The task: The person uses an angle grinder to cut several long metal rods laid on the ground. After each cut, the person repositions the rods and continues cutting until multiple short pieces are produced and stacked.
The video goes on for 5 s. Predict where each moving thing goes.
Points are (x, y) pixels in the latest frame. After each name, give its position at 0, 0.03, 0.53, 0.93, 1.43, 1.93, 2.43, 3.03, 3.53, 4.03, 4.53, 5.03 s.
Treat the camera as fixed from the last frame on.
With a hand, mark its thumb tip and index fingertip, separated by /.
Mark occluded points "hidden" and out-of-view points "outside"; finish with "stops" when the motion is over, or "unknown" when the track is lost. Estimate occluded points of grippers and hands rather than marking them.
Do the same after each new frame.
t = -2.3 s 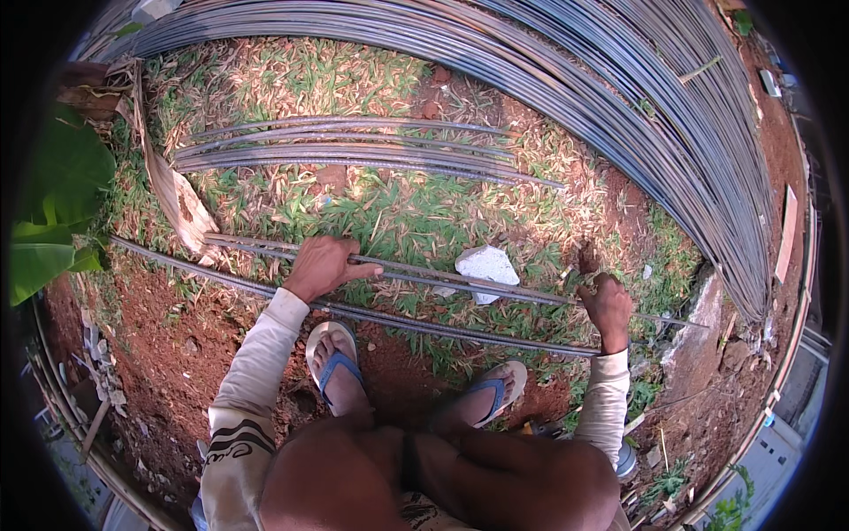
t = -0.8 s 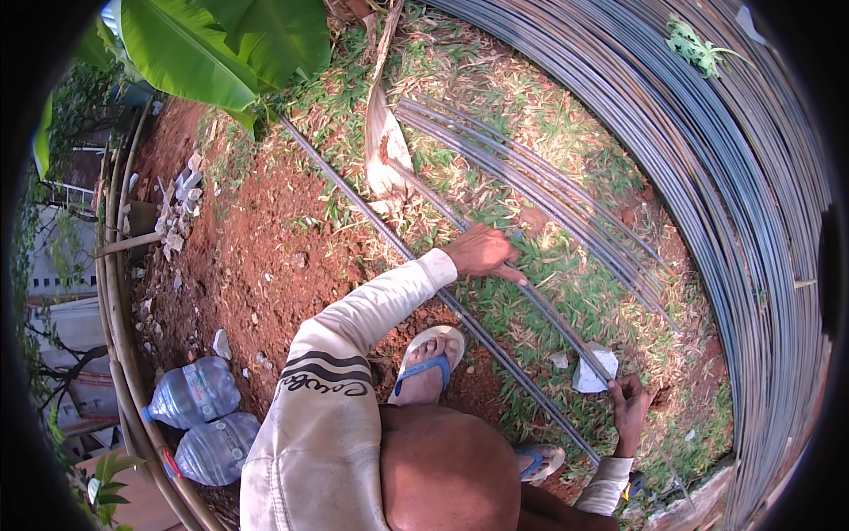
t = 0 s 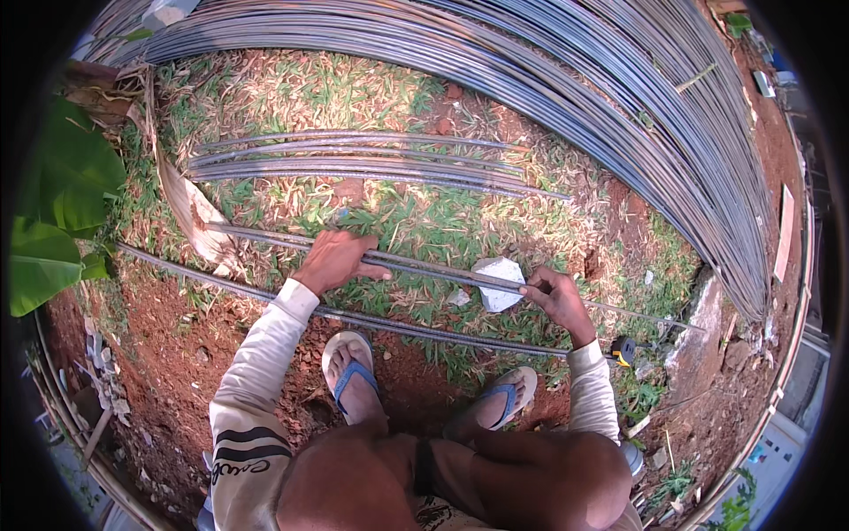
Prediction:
yellow angle grinder: hidden hidden (524, 443) (524, 443) (532, 441) (567, 393) (554, 362) (593, 407) (591, 413) (587, 410) (577, 403) (574, 365)
pair of steel rebar rods: (391, 262) (394, 265) (427, 281) (419, 277) (402, 240) stops
left hand: (383, 273)/(358, 248) (390, 278)/(366, 252) (411, 286)/(396, 262) (404, 283)/(408, 256) (427, 262)/(442, 222) (493, 420)/(505, 390) (465, 390)/(478, 383) (517, 414)/(529, 394) (505, 414)/(513, 403) (489, 418)/(500, 408) (489, 418)/(500, 408) (453, 266)/(438, 250)
right hand: (521, 290)/(532, 288) (520, 292)/(531, 290) (592, 315)/(607, 303) (567, 456)/(571, 458) (506, 441)/(523, 435) (533, 394)/(549, 370) (524, 375)/(549, 332) (592, 389)/(580, 375) (583, 406)/(582, 384) (563, 407)/(575, 385) (556, 398)/(569, 383) (551, 375)/(574, 354)

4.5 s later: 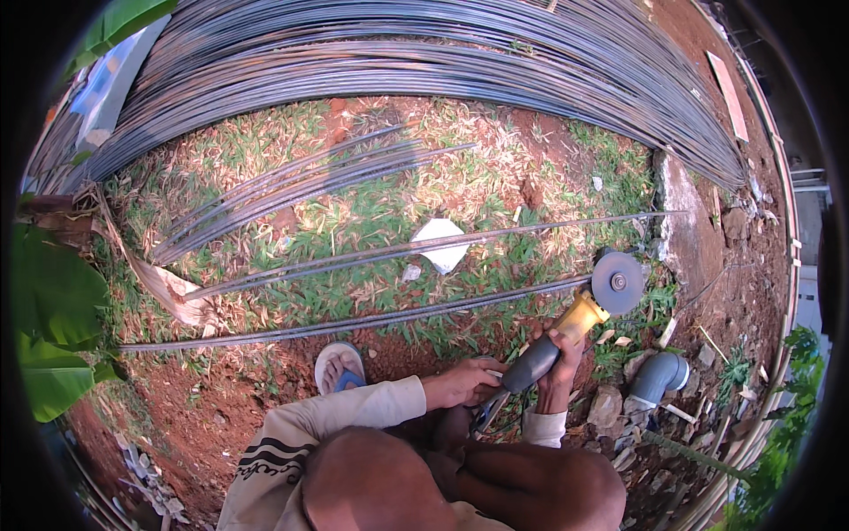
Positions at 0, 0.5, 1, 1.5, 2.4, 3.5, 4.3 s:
yellow angle grinder: (573, 325) (553, 291) (541, 278) (538, 275) (538, 272) (537, 266) (538, 279)
left hand: (501, 382)/(510, 369) (398, 249)/(380, 241) (401, 251)/(377, 257) stops
right hand: (553, 332)/(563, 314) (542, 314)/(556, 285) (535, 301)/(555, 270) (532, 299)/(549, 269) (531, 293)/(548, 263) (529, 289)/(544, 261) (533, 299)/(550, 271)

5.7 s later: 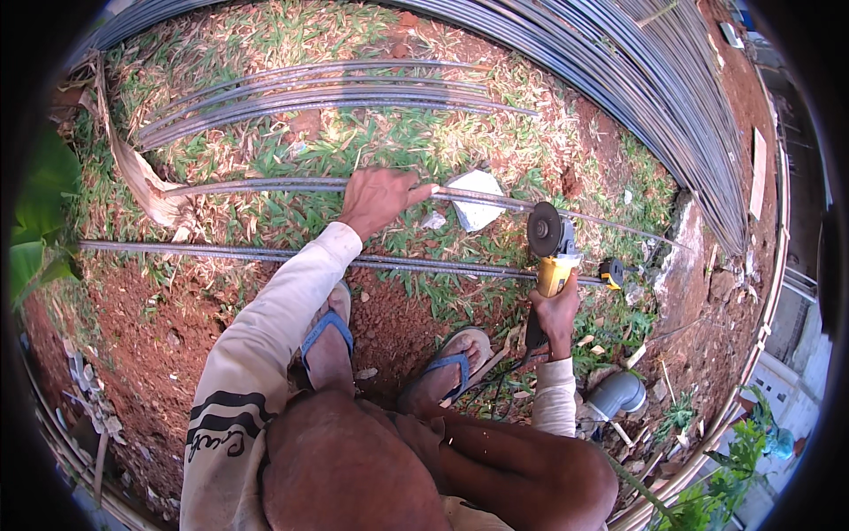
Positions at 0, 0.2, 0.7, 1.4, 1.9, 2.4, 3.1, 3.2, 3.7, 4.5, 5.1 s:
yellow angle grinder: (553, 273) (553, 274) (556, 269) (562, 256) (562, 252) (562, 255) (561, 263) (560, 265) (562, 253) (564, 252) (561, 267)
right hand: (536, 290)/(559, 268) (535, 289)/(559, 268) (538, 285)/(562, 262) (543, 274)/(565, 252) (544, 271)/(566, 248) (544, 273)/(566, 251) (544, 282)/(566, 257) (544, 283)/(566, 258) (547, 271)/(567, 247) (546, 275)/(568, 250) (546, 285)/(565, 262)

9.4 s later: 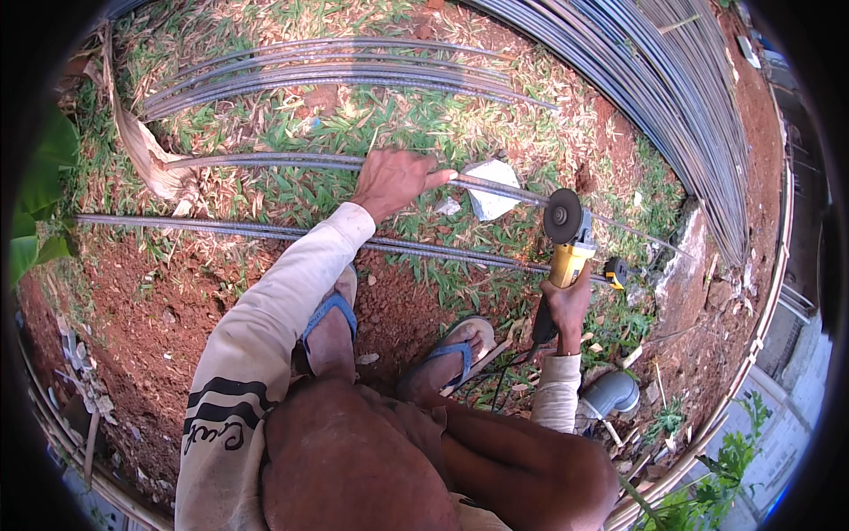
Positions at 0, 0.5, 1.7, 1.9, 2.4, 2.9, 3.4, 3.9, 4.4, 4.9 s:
yellow angle grinder: (566, 263) (570, 253) (569, 264) (570, 259) (568, 259) (570, 252) (570, 252) (565, 260) (571, 293) (573, 345)
pair of steel rebar rods: (394, 167) (393, 169) (392, 173) (392, 173) (391, 168) (392, 167) (393, 168) (392, 169) (376, 173) (368, 168)
short steel rebar rod: hidden hidden hidden hidden hidden hidden hidden (636, 241) (636, 241) (654, 252)
left hand: (451, 178)/(422, 172) (451, 178)/(422, 172) (451, 181)/(423, 174) (452, 182)/(422, 176) (452, 178)/(422, 173) (451, 177)/(421, 172) (450, 178)/(419, 175) (451, 177)/(421, 172) (438, 171)/(411, 166) (572, 250)/(580, 234)
right hand: (548, 279)/(572, 260) (552, 272)/(574, 249) (551, 278)/(572, 258) (550, 276)/(574, 255) (550, 276)/(573, 255) (551, 269)/(575, 249) (552, 268)/(575, 248) (544, 277)/(568, 257) (547, 303)/(569, 284) (550, 346)/(567, 337)

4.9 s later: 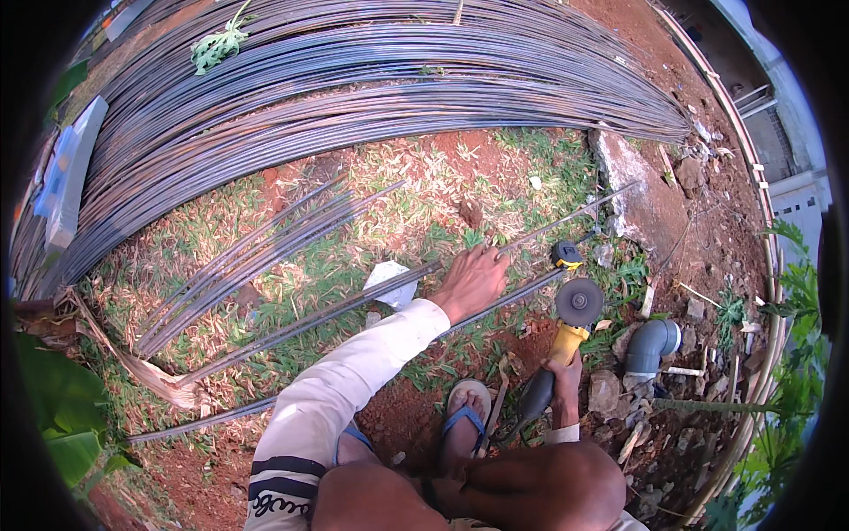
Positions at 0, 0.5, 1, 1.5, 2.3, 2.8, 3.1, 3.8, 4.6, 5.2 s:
yellow angle grinder: (565, 345) (581, 366) (569, 347) (575, 344) (564, 337) (565, 337) (567, 333) (561, 335) (565, 341) (562, 343)
pair of steel rebar rods: (325, 315) (325, 315) (325, 315) (325, 315) (325, 315) (318, 319) (316, 314) (314, 319) (305, 289) (339, 316)
short steel rebar rod: (570, 218) (562, 235) (334, 352) (289, 270) (280, 269) stops
left hand: (497, 278)/(495, 260) (507, 275)/(506, 276) (315, 365)/(303, 355) (221, 321)/(214, 315) (211, 326)/(201, 319) (308, 343)/(287, 321) (313, 331)/(293, 321) (267, 362)/(251, 346) (261, 326)/(255, 310) (299, 339)/(291, 324)
right hand: (544, 361)/(557, 342) (562, 383)/(572, 364) (551, 363)/(562, 345) (558, 362)/(569, 346) (546, 357)/(555, 337) (547, 356)/(555, 338) (550, 352)/(559, 333) (545, 355)/(555, 338) stops

